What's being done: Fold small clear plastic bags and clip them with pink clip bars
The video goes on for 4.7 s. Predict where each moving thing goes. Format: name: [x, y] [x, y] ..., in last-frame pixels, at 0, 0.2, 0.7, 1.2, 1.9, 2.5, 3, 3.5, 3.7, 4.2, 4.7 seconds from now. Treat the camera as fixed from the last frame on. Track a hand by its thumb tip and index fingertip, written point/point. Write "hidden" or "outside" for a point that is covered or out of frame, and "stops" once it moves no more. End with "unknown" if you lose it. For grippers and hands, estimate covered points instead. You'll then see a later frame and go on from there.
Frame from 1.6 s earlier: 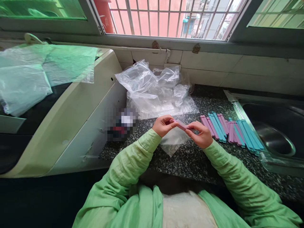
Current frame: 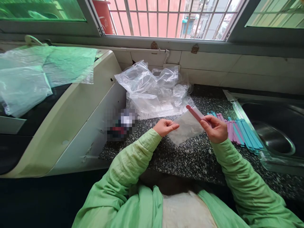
clear plastic bag with pink clip bar: [187, 125] [190, 124] [190, 124] [179, 133] [179, 126] [178, 126] [177, 122] [176, 119] [175, 118] [175, 118] [178, 124]
left hand: [181, 126]/[174, 131] [182, 127]/[174, 132] [181, 129]/[172, 132] [179, 126]/[176, 124] [175, 116]/[168, 120] [174, 116]/[169, 119] [167, 112]/[165, 115] [165, 111]/[164, 113] [163, 109]/[161, 111] [164, 111]/[162, 112] [175, 120]/[172, 119]
right hand: [200, 121]/[199, 121] [203, 118]/[203, 119] [203, 120]/[202, 121] [189, 129]/[190, 130] [183, 129]/[185, 130] [184, 127]/[186, 130] [182, 129]/[184, 132] [182, 130]/[183, 131] [182, 130]/[183, 132] [183, 129]/[184, 129] [188, 121]/[187, 119]

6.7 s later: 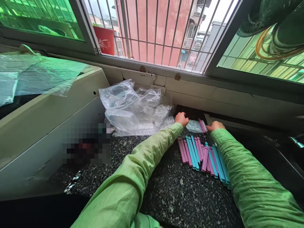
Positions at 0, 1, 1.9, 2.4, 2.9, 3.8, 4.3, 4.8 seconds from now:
small clear plastic bag: hidden [161, 118] [155, 147] [155, 146] [156, 146] [154, 144] stops
left hand: [187, 118]/[186, 115] [158, 126]/[158, 127] [150, 144]/[149, 146] [149, 144]/[148, 146] [149, 143]/[147, 146] [148, 142]/[145, 142] stops
right hand: [205, 126]/[207, 127] [164, 110]/[164, 110] [158, 150]/[160, 150] [163, 149]/[162, 147] [165, 147]/[164, 150] [161, 150]/[161, 152] stops

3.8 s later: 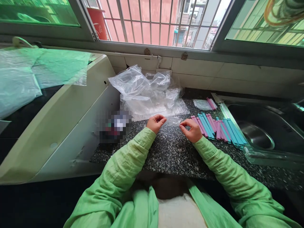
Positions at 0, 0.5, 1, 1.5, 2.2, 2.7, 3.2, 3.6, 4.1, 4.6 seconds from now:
small clear plastic bag: [173, 121] [173, 121] [173, 121] [175, 120] [172, 122] [172, 122] [174, 124] [174, 123] [174, 125] [175, 127]
left hand: [168, 119]/[165, 121] [169, 119]/[165, 121] [169, 119]/[166, 121] [171, 124]/[169, 125] [168, 120]/[168, 115] [168, 120]/[167, 121] [173, 123]/[173, 123] [172, 121]/[171, 122] stops

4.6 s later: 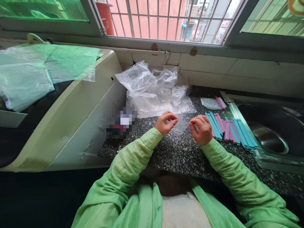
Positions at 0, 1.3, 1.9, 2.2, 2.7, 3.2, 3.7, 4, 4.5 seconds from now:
right hand: [190, 123]/[189, 125] [189, 123]/[189, 126] [187, 124]/[188, 127] [183, 127]/[185, 125] [184, 125]/[186, 129] [183, 127]/[184, 130] [186, 125]/[187, 128] [186, 125]/[187, 128] [184, 127]/[185, 130]

